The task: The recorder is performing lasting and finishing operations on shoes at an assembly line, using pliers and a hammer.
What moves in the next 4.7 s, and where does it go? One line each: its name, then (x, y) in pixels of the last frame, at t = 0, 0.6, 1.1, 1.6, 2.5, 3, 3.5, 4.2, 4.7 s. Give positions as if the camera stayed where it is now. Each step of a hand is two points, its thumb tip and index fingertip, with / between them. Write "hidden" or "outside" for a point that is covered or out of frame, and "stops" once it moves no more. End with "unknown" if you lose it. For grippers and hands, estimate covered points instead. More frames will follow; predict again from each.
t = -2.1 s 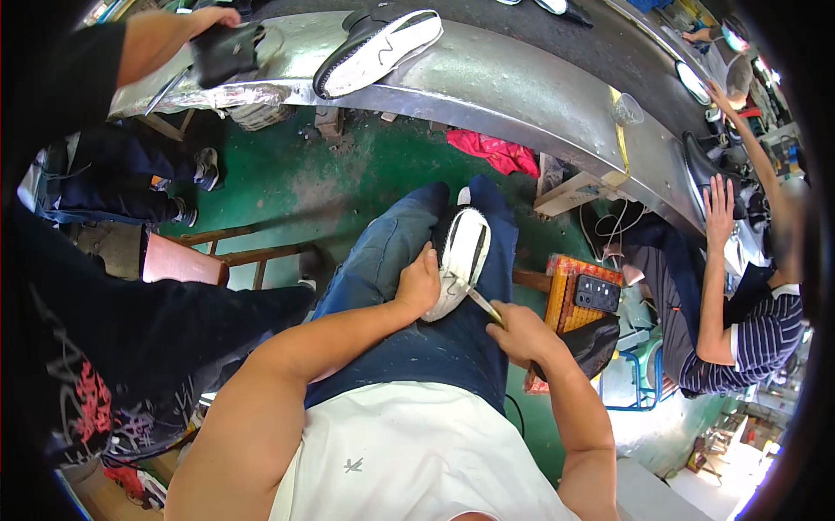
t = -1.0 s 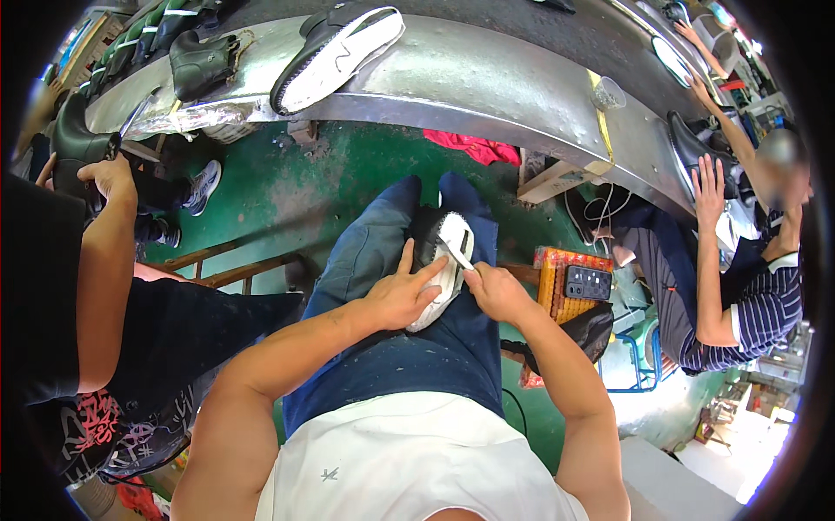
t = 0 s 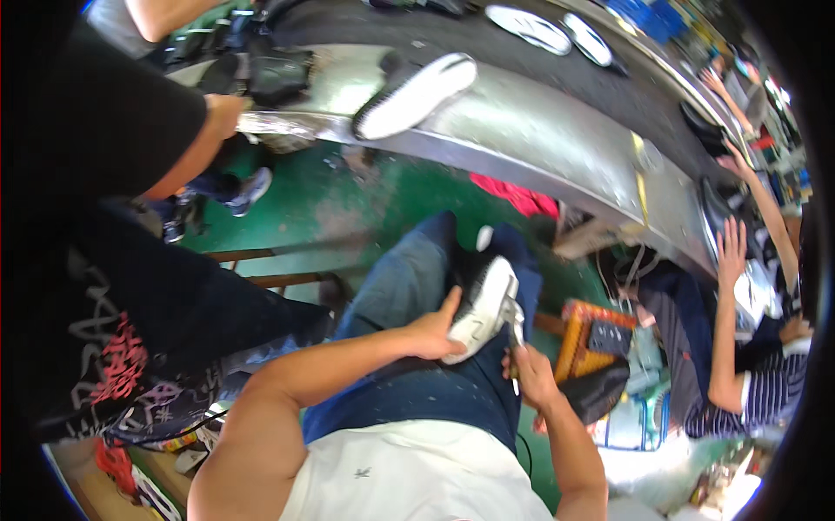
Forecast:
black ankle boot with white insole: (479, 306) (472, 311) (481, 298) (494, 308) (483, 293) (482, 295) (484, 286) (484, 295) (483, 298)
metal lasting pliers with hammer head: (515, 333) (534, 340) (512, 337) (514, 334) (491, 332) (510, 300) (492, 314) (513, 271) (496, 289)
left hand: (460, 350)/(452, 288) (510, 279)/(497, 261) (467, 291)/(466, 286) (483, 313)/(475, 299) (473, 291)/(465, 266) (479, 298)/(466, 264) (475, 295)/(480, 256) (480, 294)/(492, 270) (481, 297)/(460, 264)
right hand: (517, 348)/(506, 358) (519, 361)/(516, 352) (509, 367)/(512, 365) (520, 361)/(524, 343) (483, 341)/(489, 336) (512, 321)/(515, 322) (486, 324)/(484, 329) (519, 278)/(513, 301) (509, 300)/(512, 310)

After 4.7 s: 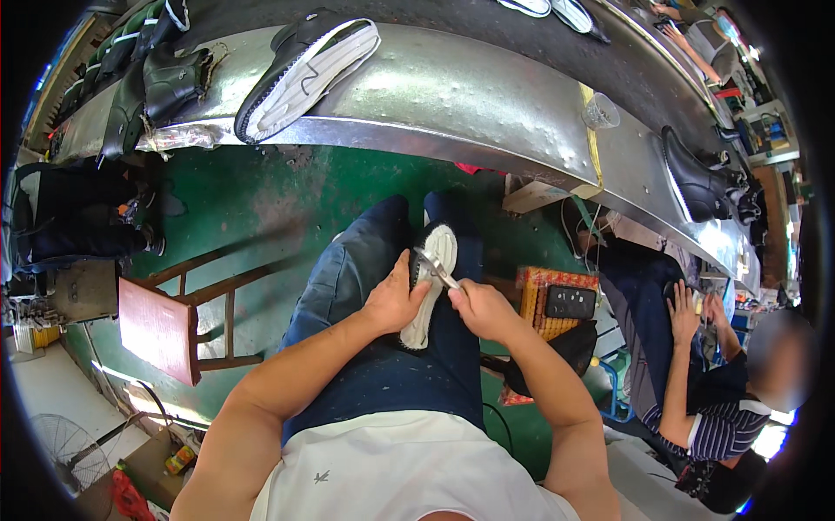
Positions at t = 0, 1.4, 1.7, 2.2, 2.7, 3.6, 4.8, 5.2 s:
black ankle boot with white insole: (428, 284) (430, 301) (415, 283) (420, 131) (426, 137) (503, 2) (510, 5) (510, 5)
black ankle boot with white insole: (305, 77) (305, 77) (305, 77) (305, 77) (305, 77) (322, 56) (417, 302) (341, 294)
metal lasting pliers with hammer head: (441, 272) (448, 312) (471, 324) (445, 342) (445, 342) (445, 342) (448, 346) (445, 313)
left hand: (425, 285)/(399, 249) (427, 318)/(413, 260) (410, 237)/(430, 237) (378, 110)/(457, 128) (424, 142)/(453, 149) (309, 110)/(273, 87) (461, 301)/(467, 261) (342, 271)/(340, 214)
right hand: (455, 287)/(461, 295) (454, 335)/(457, 339) (471, 333)/(459, 343) (452, 341)/(469, 310) (449, 195)/(470, 147) (501, 30)/(533, 41) (458, 380)/(465, 348) (441, 354)/(437, 343)

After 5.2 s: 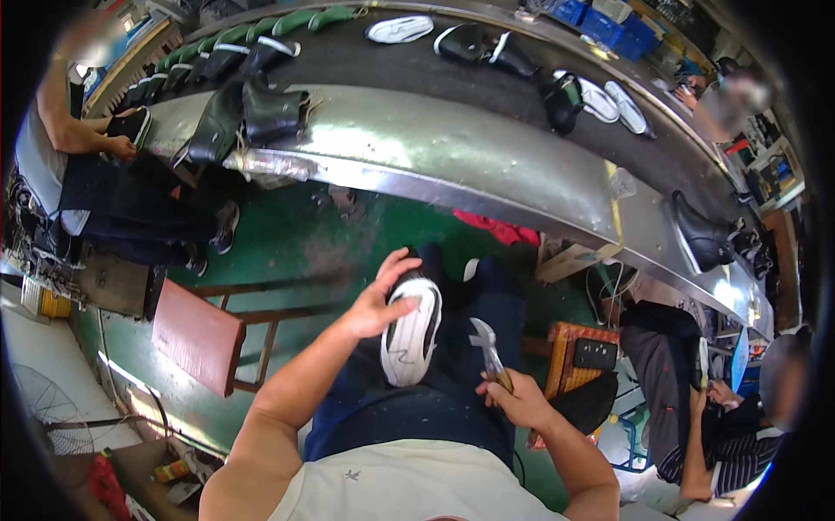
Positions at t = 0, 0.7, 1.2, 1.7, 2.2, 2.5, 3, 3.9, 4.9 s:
black ankle boot with white insole: (411, 326) (399, 324) (406, 316) (413, 329) (410, 336) (410, 336) (406, 331) (452, 339) (470, 342)
metal lasting pliers with hammer head: (492, 356) (442, 321) (439, 312) (452, 312) (444, 330) (445, 327) (438, 291) (484, 348) (484, 342)
left hand: (417, 304)/(419, 259) (395, 291)/(397, 265) (403, 280)/(407, 257) (412, 289)/(414, 263) (411, 304)/(417, 275) (418, 286)/(419, 271) (409, 301)/(413, 270) (427, 356)/(447, 322) (465, 371)/(444, 329)
right hand: (488, 388)/(483, 380) (437, 336)/(431, 342) (432, 322)/(435, 316) (451, 336)/(451, 341) (453, 360)/(460, 352) (457, 364)/(460, 352) (442, 323)/(446, 319) (464, 362)/(459, 344) (504, 366)/(516, 358)

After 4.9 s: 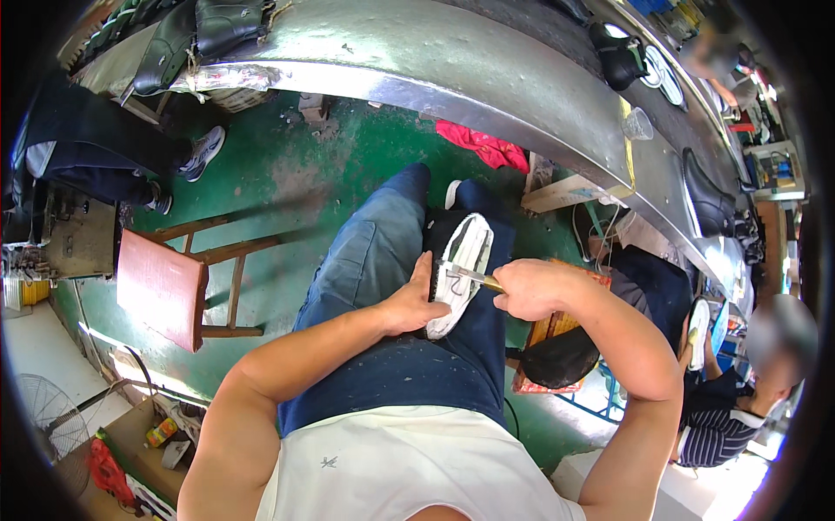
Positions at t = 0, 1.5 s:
black ankle boot with white insole: (458, 274) (444, 18)
metal lasting pliers with hammer head: (475, 276) (491, 238)
left hand: (453, 308)/(428, 258) (481, 5)/outside
right hand: (500, 306)/(512, 298) (488, 275)/(487, 269)

